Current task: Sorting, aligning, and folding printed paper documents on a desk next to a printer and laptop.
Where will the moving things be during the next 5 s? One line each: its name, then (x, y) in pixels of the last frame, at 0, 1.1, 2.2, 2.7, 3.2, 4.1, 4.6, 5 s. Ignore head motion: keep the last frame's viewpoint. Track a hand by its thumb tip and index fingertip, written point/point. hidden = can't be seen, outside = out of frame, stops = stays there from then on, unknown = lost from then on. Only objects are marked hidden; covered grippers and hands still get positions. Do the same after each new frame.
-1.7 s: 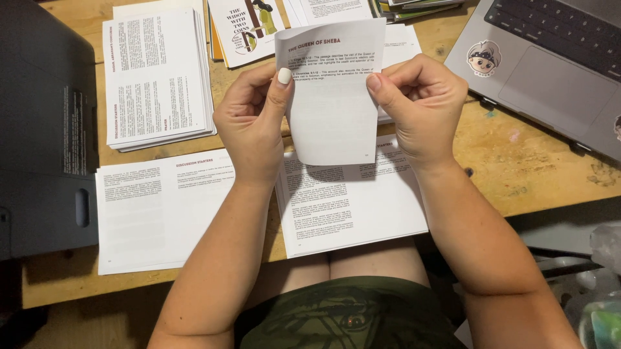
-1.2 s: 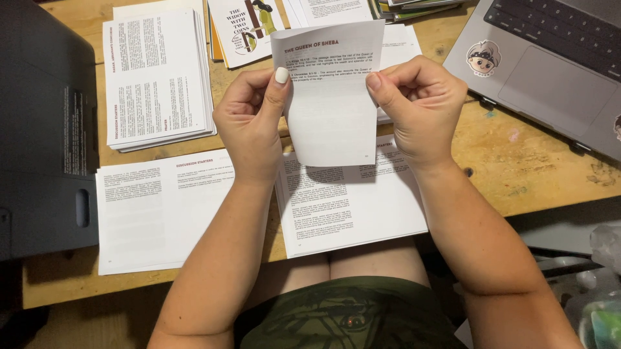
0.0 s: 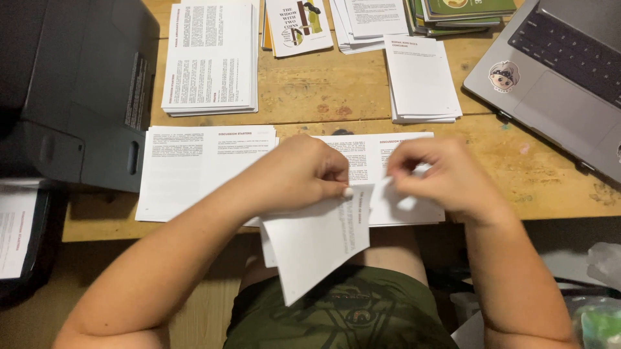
printed sheet titled The Queen of Sheba: (315, 238) (391, 256) (417, 75) stops
left hand: (346, 189)/(340, 192) (356, 239)/(353, 209) (393, 122)/(395, 102) (360, 226)/(366, 200) (360, 227)/(366, 201) (365, 177)/(367, 172) (358, 166)/(339, 154) (355, 165)/(346, 148)
right hand: (393, 177)/(390, 175) (413, 255)/(426, 258) (478, 145)/(476, 145) (420, 164)/(424, 131) (424, 159)/(417, 132) (373, 216)/(388, 156) (374, 185)/(395, 141) (378, 170)/(392, 150)

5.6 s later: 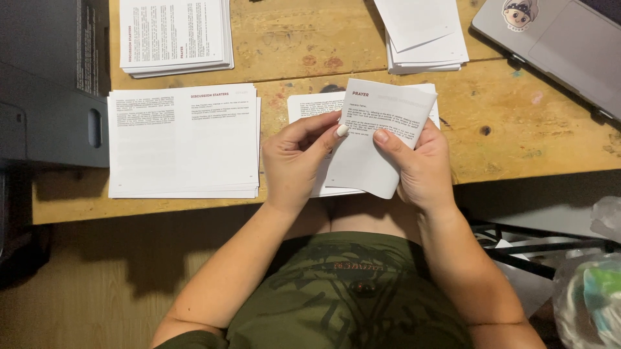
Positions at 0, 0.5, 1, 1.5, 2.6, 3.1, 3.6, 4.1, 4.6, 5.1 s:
printed sheet titled Jezebel, The Evil Queen: (376, 138) (377, 137) (376, 138) (369, 148) (372, 80) (376, 89) (371, 100) (424, 9) outside outside
stack of folded printed sheets: (430, 50) (430, 50) (430, 50) (430, 50) (430, 50) (430, 50) (430, 50) (430, 50) (436, 22) (439, 22)
left hand: (347, 129)/(338, 111) (346, 128)/(336, 112) (347, 127)/(338, 110) (328, 132)/(311, 99) (322, 72)/(324, 75) (318, 85)/(329, 77) (255, 9)/outside (405, 0)/outside (418, 2)/(380, 1) outside
right hand: (372, 129)/(386, 112) (372, 129)/(386, 112) (369, 130)/(385, 113) (409, 129)/(412, 140) (377, 162)/(375, 121) (369, 148)/(381, 127) (375, 158)/(388, 131) (431, 45)/(478, 22) (421, 61)/(440, 45) (421, 68)/(438, 45)

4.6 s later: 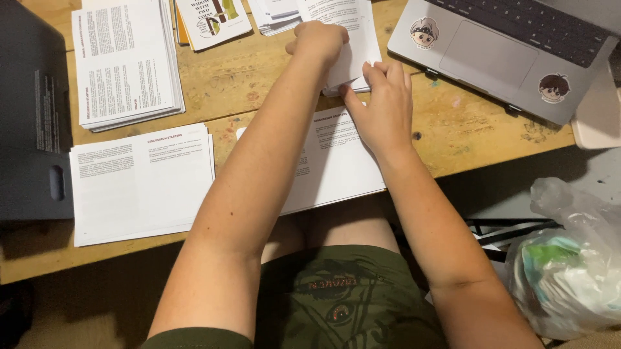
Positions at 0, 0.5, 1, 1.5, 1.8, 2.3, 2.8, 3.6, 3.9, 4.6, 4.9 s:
printed sheet titled Jezebel, The Evil Queen: (344, 29) (341, 9) (314, 2) (291, 40) (290, 45) (301, 40) (312, 38) (300, 43) (305, 38) (290, 2) (301, 8)
stack of folded printed sheets: (353, 53) (353, 54) (328, 12) (282, 32) (278, 34) (293, 33) (308, 33) (293, 37) (298, 32) (286, 0) (297, 7)
left hand: (340, 38)/(311, 40) (347, 30)/(317, 37) (313, 19)/outside (291, 39)/outside (283, 61)/outside (285, 56)/(265, 3) (289, 68)/(285, 24) (261, 5)/(273, 10) outside/(267, 26) (278, 34)/(277, 25) (287, 41)/(288, 36)
right hand: (347, 86)/(362, 71) (349, 92)/(361, 71) (348, 67)/(407, 8) (300, 51)/outside (311, 59)/(298, 13) (298, 57)/(318, 15) (309, 61)/(326, 30) (299, 61)/(316, 25) (304, 60)/(312, 36) (322, 33)/(326, 21) (281, 55)/(291, 66)

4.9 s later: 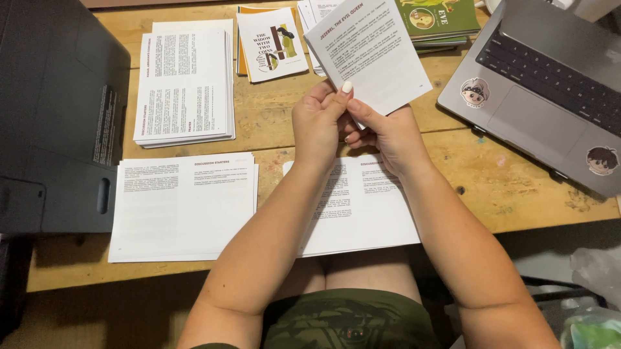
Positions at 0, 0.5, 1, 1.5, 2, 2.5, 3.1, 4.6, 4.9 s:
printed sheet titled Jezebel, The Evil Queen: (369, 60) (357, 69) (358, 72) (355, 67) (279, 44) (360, 100) (357, 105) stops
stack of folded printed sheets: (369, 60) (357, 69) (358, 72) (355, 67) (279, 44) (360, 102) (357, 107) stops
left hand: (349, 87)/(347, 82) (312, 74)/(317, 79) (289, 68)/(296, 55) (332, 79)/(334, 78) (257, 54)/(260, 50) (351, 155)/(351, 132) (360, 247)/(358, 224) (346, 189)/(353, 194) (347, 180)/(355, 186)
right hand: (345, 100)/(349, 110) (335, 119)/(346, 127) (341, 124)/(350, 119) (334, 120)/(346, 128) (398, 84)/(395, 104) (367, 111)/(370, 85) (392, 97)/(394, 87) (358, 221)/(367, 173) (379, 195)/(367, 159)

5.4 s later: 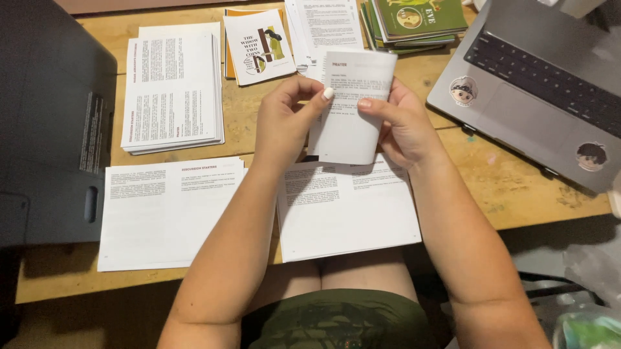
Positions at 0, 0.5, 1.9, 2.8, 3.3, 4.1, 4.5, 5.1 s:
left hand: (329, 93)/(325, 96) (328, 97)/(323, 80) (324, 94)/(318, 78) (306, 86)/(302, 71) (308, 86)/(300, 70) (314, 88)/(303, 74) (315, 90)/(303, 71) (322, 96)/(312, 74)
right hand: (358, 103)/(362, 76) (358, 103)/(378, 71) (364, 97)/(376, 79) (375, 89)/(385, 104) (379, 89)/(388, 105) (379, 90)/(385, 108) (378, 90)/(385, 105) (380, 91)/(421, 41)

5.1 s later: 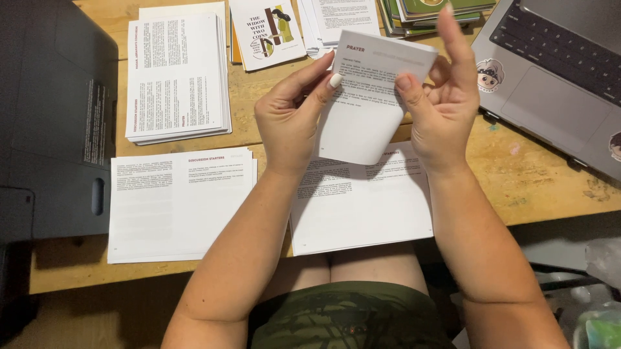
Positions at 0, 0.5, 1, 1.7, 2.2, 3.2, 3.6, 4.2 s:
printed sheet titled The Widow of Zarephath: (371, 97) (382, 111) (382, 112) (355, 91) (375, 234) (343, 80) (336, 87) (348, 88)
left hand: (336, 82)/(326, 58) (356, 95)/(351, 74) (357, 95)/(352, 74) (317, 69)/(298, 35) (356, 173)/(369, 167) (293, 82)/(307, 62) (296, 63)/(286, 30) (289, 56)/(255, 28)
right hand: (400, 75)/(449, 19) (411, 74)/(425, 69) (409, 74)/(421, 65) (393, 80)/(396, 86) (359, 179)/(369, 168) (360, 112)/(363, 85) (362, 111)/(365, 90) (383, 80)/(386, 82)

